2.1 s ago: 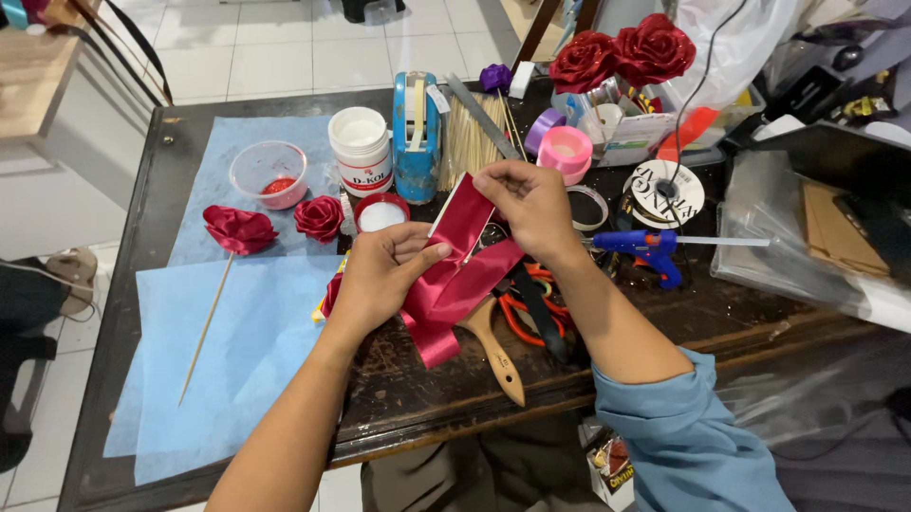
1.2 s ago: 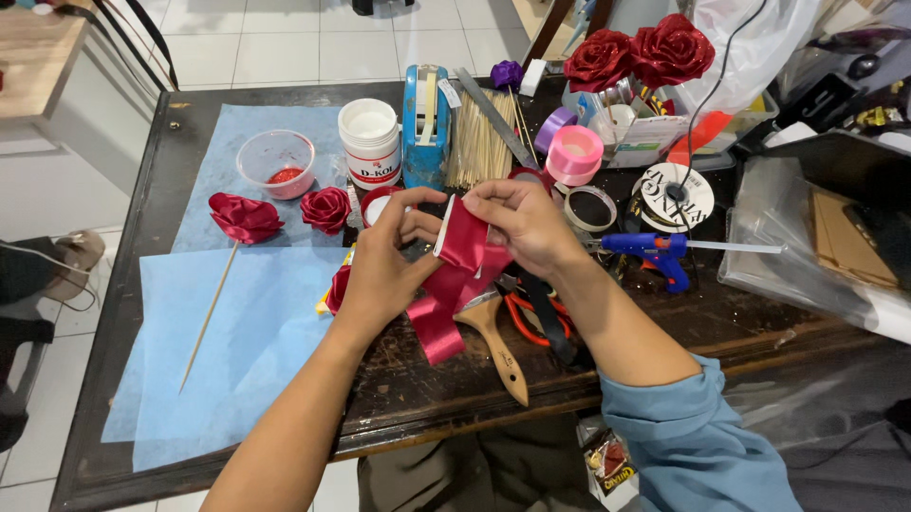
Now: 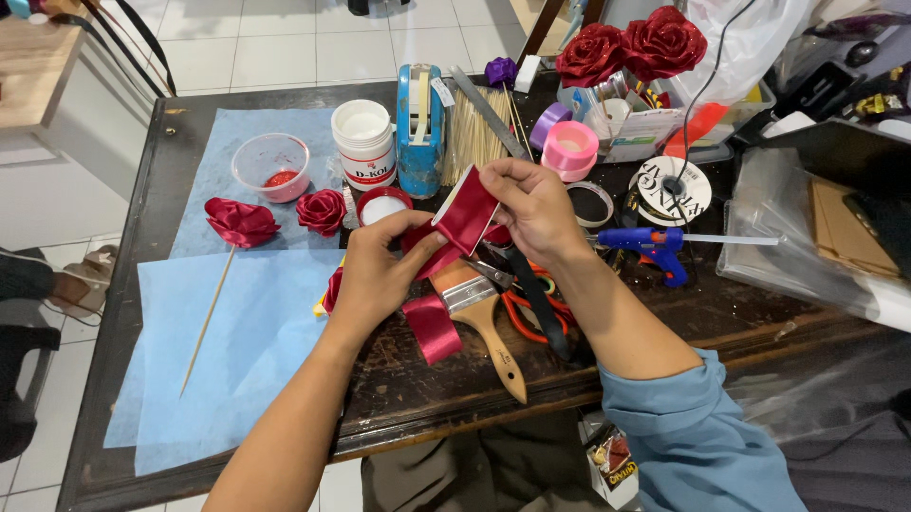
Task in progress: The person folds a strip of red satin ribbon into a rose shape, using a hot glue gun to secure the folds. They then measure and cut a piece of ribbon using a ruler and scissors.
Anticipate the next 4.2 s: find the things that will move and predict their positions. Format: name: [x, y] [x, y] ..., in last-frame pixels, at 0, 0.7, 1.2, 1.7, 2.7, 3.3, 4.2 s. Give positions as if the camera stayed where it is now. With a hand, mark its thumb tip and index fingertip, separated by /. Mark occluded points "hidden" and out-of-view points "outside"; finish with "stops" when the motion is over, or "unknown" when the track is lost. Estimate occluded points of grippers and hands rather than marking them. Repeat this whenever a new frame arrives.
red satin ribbon wound on a white card: [467, 212] [456, 256] [442, 207] [450, 213] [436, 197] [439, 192] [440, 204]
left hand: [448, 237]/[446, 223] [445, 237]/[441, 208] [433, 231]/[423, 215] [444, 249]/[432, 225] [434, 230]/[416, 207] [436, 222]/[425, 208] [436, 226]/[432, 214]
right hand: [484, 169]/[478, 173] [450, 224]/[449, 196] [485, 172]/[473, 177] [477, 178]/[472, 175] [442, 214]/[441, 198] [443, 213]/[445, 210] [460, 215]/[460, 215]

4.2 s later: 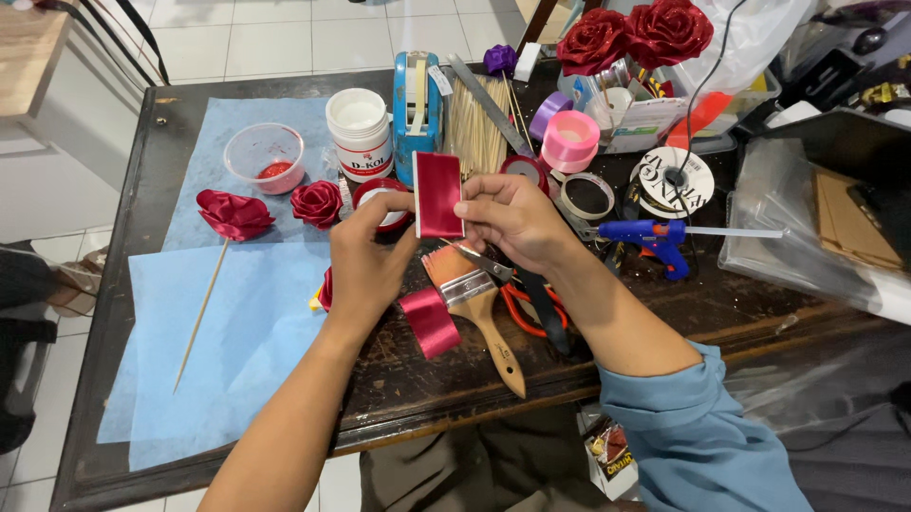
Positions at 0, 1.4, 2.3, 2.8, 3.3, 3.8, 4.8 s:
red satin ribbon wound on a white card: [437, 196] [466, 199] [462, 189] [458, 193] [449, 229] [441, 204] [461, 209]
left hand: [432, 219]/[428, 207] [473, 242]/[468, 229] [467, 229]/[459, 220] [462, 231]/[456, 216] [439, 240]/[430, 195] [453, 230]/[439, 216] [466, 247]/[458, 226]
right hand: [457, 208]/[458, 207] [489, 162]/[483, 161] [494, 156]/[489, 156] [480, 170]/[481, 149] [455, 211]/[451, 214] [467, 180]/[460, 172] [478, 176]/[477, 175]

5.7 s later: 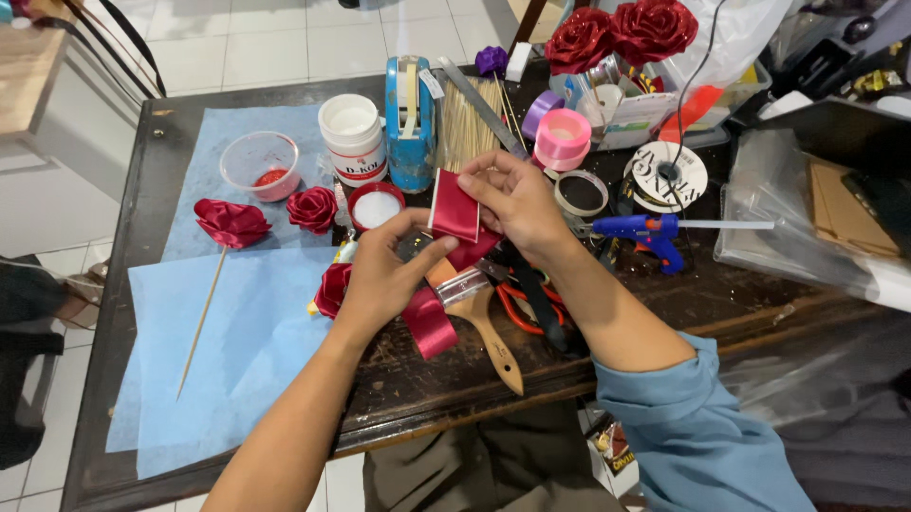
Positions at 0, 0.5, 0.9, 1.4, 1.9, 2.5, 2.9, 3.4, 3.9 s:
red satin ribbon wound on a white card: [455, 206] [436, 224] [426, 221] [390, 190] [435, 214] [445, 216] [452, 202] [450, 200] [452, 193]
left hand: [462, 244]/[453, 220] [442, 236]/[419, 204] [440, 221]/[429, 201] [391, 199]/[384, 206] [446, 226]/[436, 219] [447, 244]/[441, 215] [451, 243]/[447, 217] [449, 231]/[447, 223] [450, 228]/[448, 222]
right hand: [461, 179]/[463, 173] [449, 203]/[451, 207] [443, 200]/[451, 219] [422, 236]/[425, 239] [455, 194]/[448, 166] [461, 186]/[459, 182] [471, 173]/[471, 174] [468, 175]/[471, 166] [475, 167]/[479, 159]

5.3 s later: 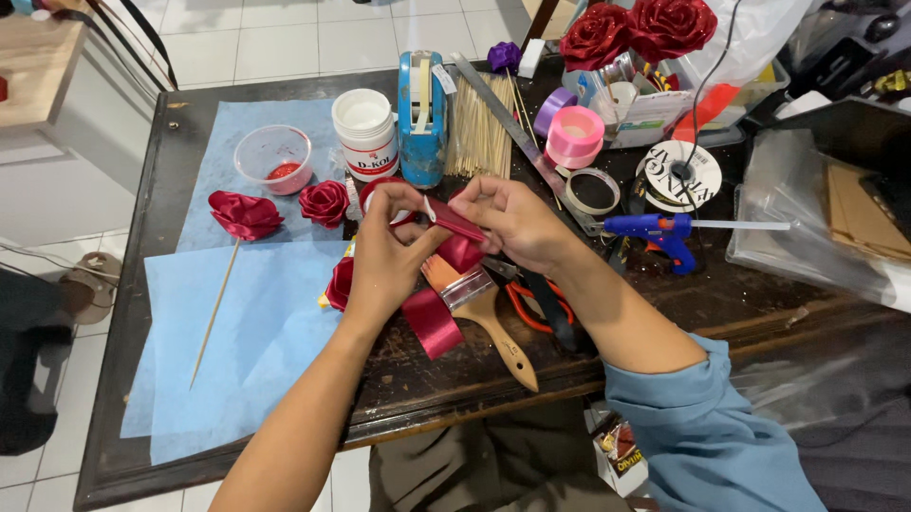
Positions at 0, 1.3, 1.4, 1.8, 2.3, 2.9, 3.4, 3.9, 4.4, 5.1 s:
red satin ribbon wound on a white card: [454, 222] [469, 201] [475, 194] [472, 203] [455, 216] [454, 219] [449, 229] [451, 211] [473, 191] [470, 187]
left hand: [454, 225]/[420, 197] [464, 234]/[458, 223] [455, 236]/[444, 231] [462, 235]/[455, 224] [453, 226]/[446, 213] [452, 224]/[456, 198] [442, 221]/[437, 207] [446, 221]/[429, 188] [450, 222]/[450, 228] [450, 219]/[443, 194]
right hand: [457, 204]/[457, 209] [493, 161]/[487, 180] [505, 152]/[495, 170] [493, 164]/[486, 183] [468, 192]/[469, 216] [474, 197]/[472, 222] [452, 206]/[454, 196] [465, 188]/[467, 188] [503, 158]/[500, 166] [500, 160]/[499, 164]

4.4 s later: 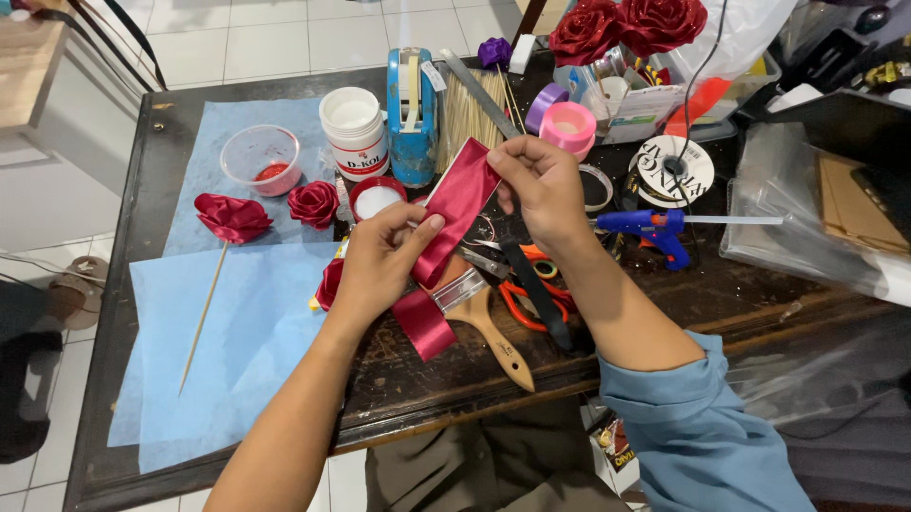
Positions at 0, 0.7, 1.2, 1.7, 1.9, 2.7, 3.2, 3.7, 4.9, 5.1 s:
red satin ribbon wound on a white card: [463, 188] [459, 184] [436, 220] [420, 203] [422, 202] [462, 204] [467, 189] [462, 197] [422, 209] [425, 205]
left hand: [440, 219]/[440, 225] [439, 217]/[432, 191] [426, 217]/[413, 185] [419, 207]/[415, 199] [421, 207]/[412, 201] [470, 253]/[463, 205] [463, 244]/[459, 219] [464, 235]/[457, 222] [431, 213]/[431, 206] [442, 214]/[431, 200]
right hand: [492, 153]/[490, 161] [490, 155]/[489, 159] [455, 193]/[451, 194] [444, 202]/[430, 205] [448, 203]/[437, 213] [475, 165]/[473, 154] [497, 152]/[497, 141] [484, 162]/[481, 156] [441, 213]/[443, 195] [447, 203]/[448, 198]

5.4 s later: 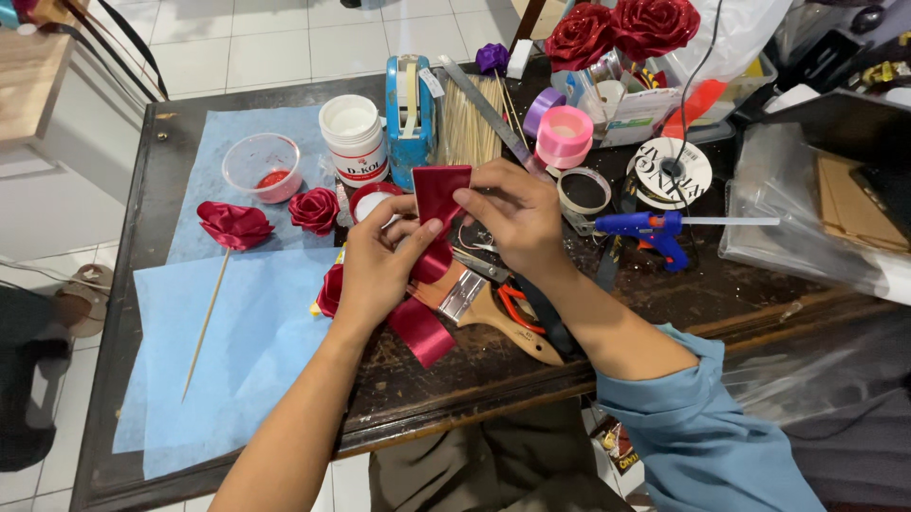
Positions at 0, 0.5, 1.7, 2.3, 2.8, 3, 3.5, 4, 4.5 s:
red satin ribbon wound on a white card: [441, 195] [436, 188] [430, 187] [460, 192] [479, 165] [489, 156] [486, 158] [488, 158] [480, 185]
red satin ribbon spool: [430, 260] [430, 260] [430, 260] [430, 260] [421, 232] [418, 241] [405, 234] stops
left hand: [442, 223]/[431, 201] [438, 222]/[435, 211] [443, 221]/[438, 201] [469, 250]/[459, 209] [448, 252]/[438, 195] [441, 256]/[426, 202] [422, 235]/[424, 221] [399, 247]/[420, 218] [391, 230]/[406, 213]
right hand: [456, 193]/[455, 187] [453, 197]/[451, 187] [451, 212]/[447, 195] [471, 180]/[466, 173] [497, 155]/[494, 153] [508, 148]/[503, 147] [506, 152]/[501, 144] [511, 152]/[503, 147] [502, 173]/[492, 164]

